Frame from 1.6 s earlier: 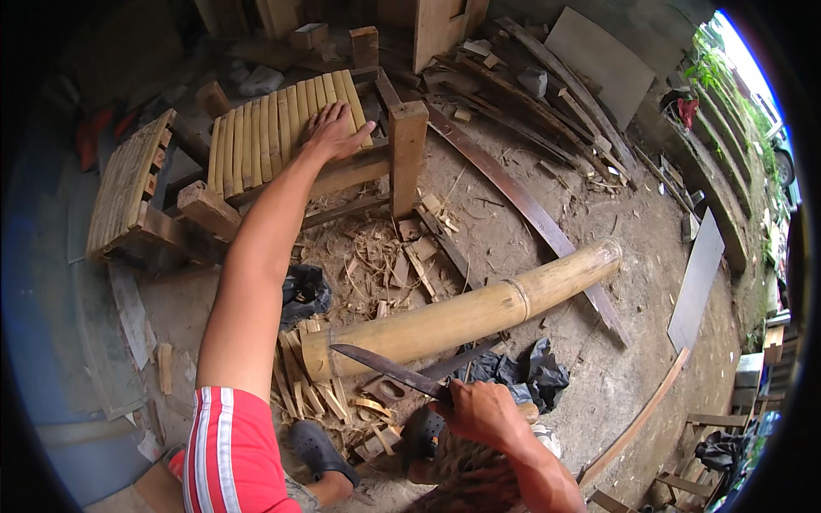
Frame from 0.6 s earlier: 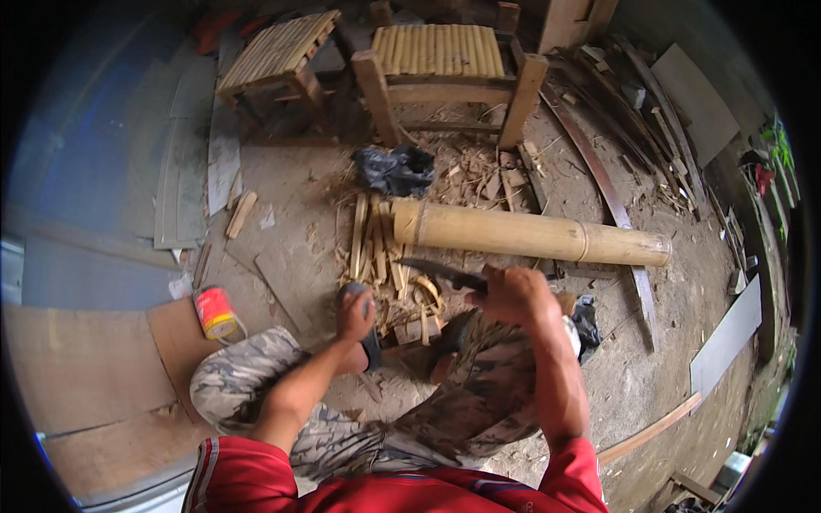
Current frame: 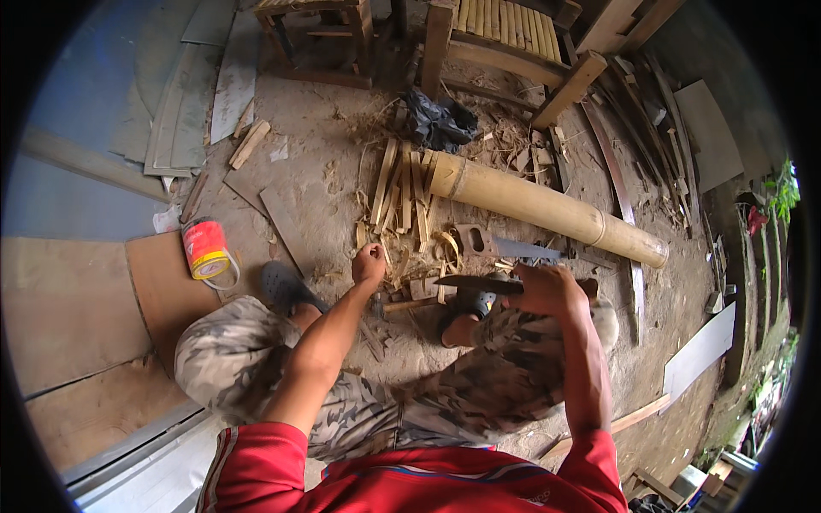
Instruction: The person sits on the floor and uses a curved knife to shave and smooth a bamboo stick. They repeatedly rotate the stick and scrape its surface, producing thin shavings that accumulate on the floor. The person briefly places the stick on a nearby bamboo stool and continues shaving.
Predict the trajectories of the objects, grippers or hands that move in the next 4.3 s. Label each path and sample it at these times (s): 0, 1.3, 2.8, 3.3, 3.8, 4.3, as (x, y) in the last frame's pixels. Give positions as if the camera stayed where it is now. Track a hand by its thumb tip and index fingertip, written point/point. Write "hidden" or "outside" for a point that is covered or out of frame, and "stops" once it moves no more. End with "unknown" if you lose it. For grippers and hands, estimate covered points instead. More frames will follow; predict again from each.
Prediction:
curved machete knife: (488, 285) (466, 282) (381, 261) (351, 249) (344, 262) (337, 272)
flat bamboo stick: hidden (366, 184) (330, 263) (337, 270) stops
left hand: (381, 245)/(377, 245) (353, 200)/(340, 203) (317, 264)/(323, 271) (310, 254)/(324, 266) stops
right hand: (508, 305)/(522, 279) (486, 316)/(502, 284) (392, 302)/(402, 290) (362, 288)/(369, 290) (354, 297)/(361, 304) (354, 302)/(364, 305)

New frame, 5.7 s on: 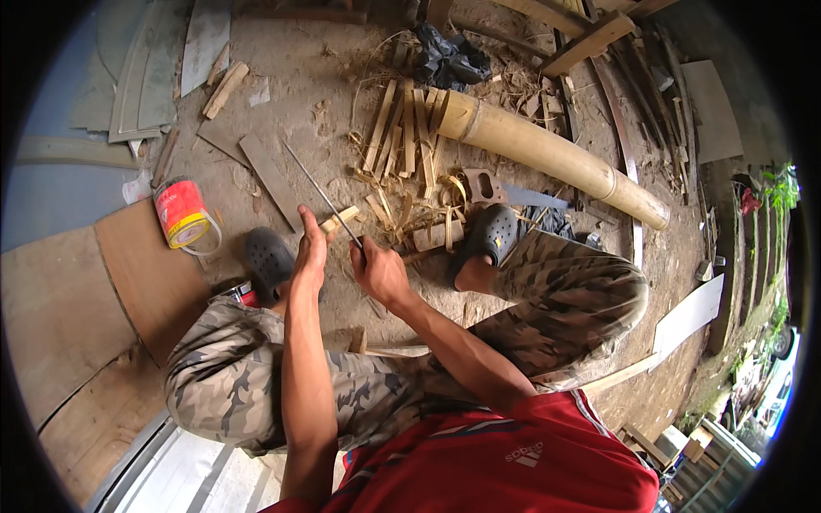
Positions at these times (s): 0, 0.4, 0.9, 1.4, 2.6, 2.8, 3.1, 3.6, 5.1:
curved machete knife: (337, 215) (345, 211) (342, 217) (353, 202) (348, 217) (345, 222) (330, 220) (348, 221) (346, 221)

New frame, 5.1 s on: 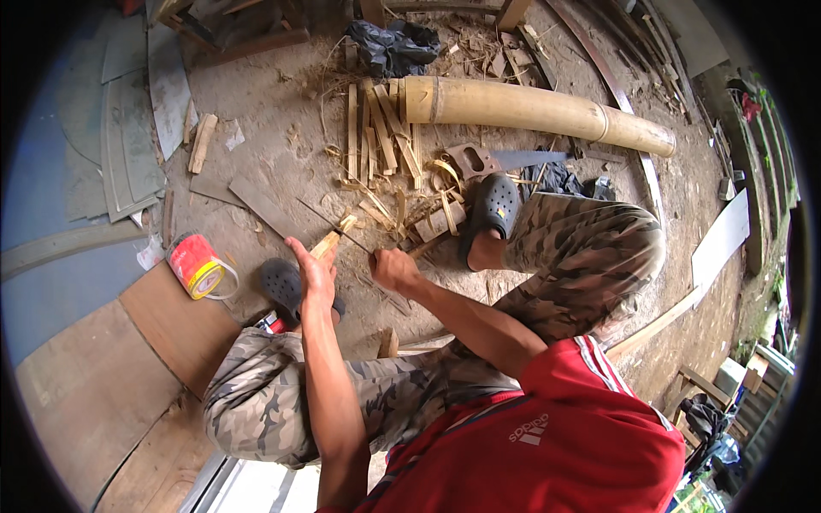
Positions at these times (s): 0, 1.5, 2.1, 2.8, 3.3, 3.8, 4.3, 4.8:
curved machete knife: (344, 233) (371, 238) (338, 219) (324, 246) (346, 220) (343, 229) (339, 225) (351, 231)
right hand: (367, 262)/(375, 265) (380, 261)/(387, 267) (357, 247)/(371, 259) (358, 259)/(370, 267) (362, 246)/(374, 255) (361, 251)/(371, 258) (360, 251)/(372, 260) (367, 255)/(380, 265)

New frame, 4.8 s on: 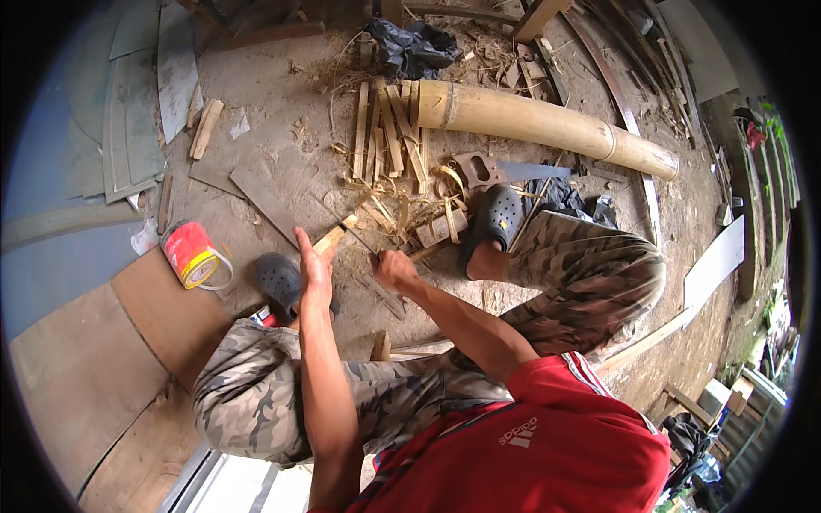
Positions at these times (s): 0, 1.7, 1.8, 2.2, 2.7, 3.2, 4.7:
curved machete knife: (351, 232) (353, 217) (349, 219) (345, 202) (337, 223) (341, 227) (347, 229)
left hand: (293, 231)/(316, 240) (270, 234)/(300, 247) (269, 233)/(299, 247) (261, 236)/(288, 251) (261, 234)/(291, 248) (263, 235)/(290, 252) (261, 239)/(286, 256)
right hand: (366, 257)/(378, 268) (368, 246)/(378, 253) (366, 248)/(377, 254) (351, 232)/(361, 240) (358, 248)/(373, 255) (364, 252)/(375, 257) (372, 251)/(384, 257)

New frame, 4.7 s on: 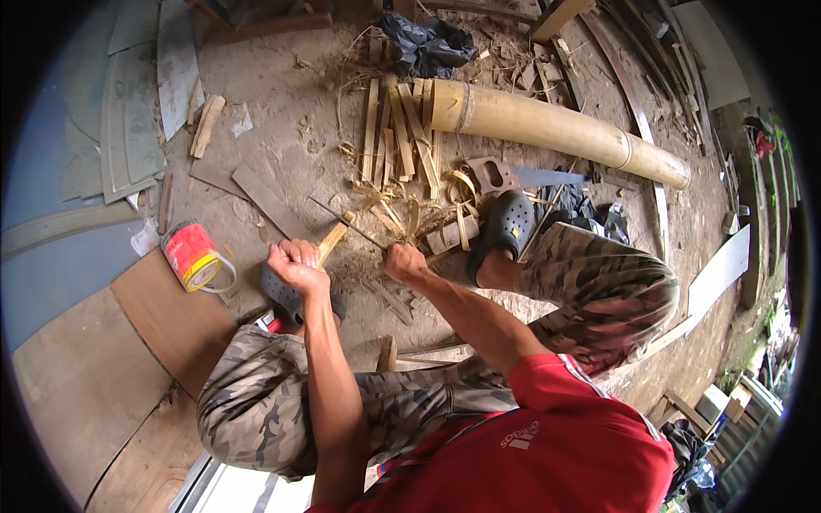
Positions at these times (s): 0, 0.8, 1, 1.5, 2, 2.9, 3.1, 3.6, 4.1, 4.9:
curved machete knife: (355, 228) (363, 238) (360, 250) (370, 233) (364, 226) (367, 232) (357, 238) (368, 234) (379, 230) (386, 233)
left hand: (267, 242)/(292, 260) (274, 235)/(294, 258) (272, 240)/(292, 261) (279, 214)/(297, 241) (279, 228)/(296, 257) (270, 228)/(285, 257) (264, 232)/(279, 258) (272, 229)/(288, 257) (274, 223)/(288, 252) (292, 236)/(307, 239)
right hand: (380, 252)/(392, 258) (383, 261)/(390, 269) (383, 265)/(392, 270) (389, 268)/(407, 265) (392, 259)/(403, 265) (386, 268)/(394, 272) (381, 278)/(390, 279) (390, 265)/(401, 270) (401, 264)/(408, 270) (417, 267)/(426, 266)

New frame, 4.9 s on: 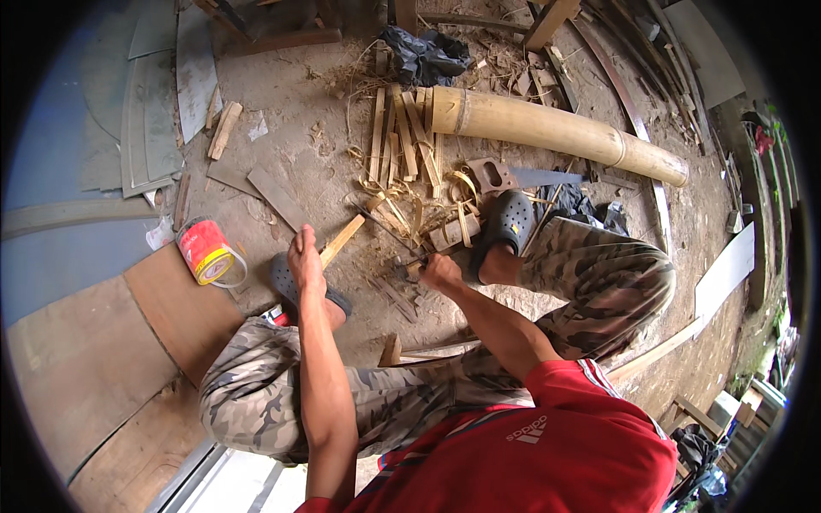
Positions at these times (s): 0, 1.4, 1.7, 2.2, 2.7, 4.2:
curved machete knife: (393, 235) (348, 245) (349, 252) (355, 227) (357, 227) (338, 312)
flat bamboo stick: (337, 242) (364, 253) (368, 257) (373, 261) (373, 269) (364, 266)
left hand: (303, 229)/(316, 234) (382, 293)/(380, 264) (381, 290)/(384, 268) (388, 296)/(389, 270) (387, 308)/(391, 283) (391, 320)/(384, 306)
right hand: (422, 268)/(430, 268) (413, 235)/(421, 234) (418, 236)/(420, 232) (425, 233)/(423, 226) (421, 230)/(423, 222) (402, 289)/(405, 276)

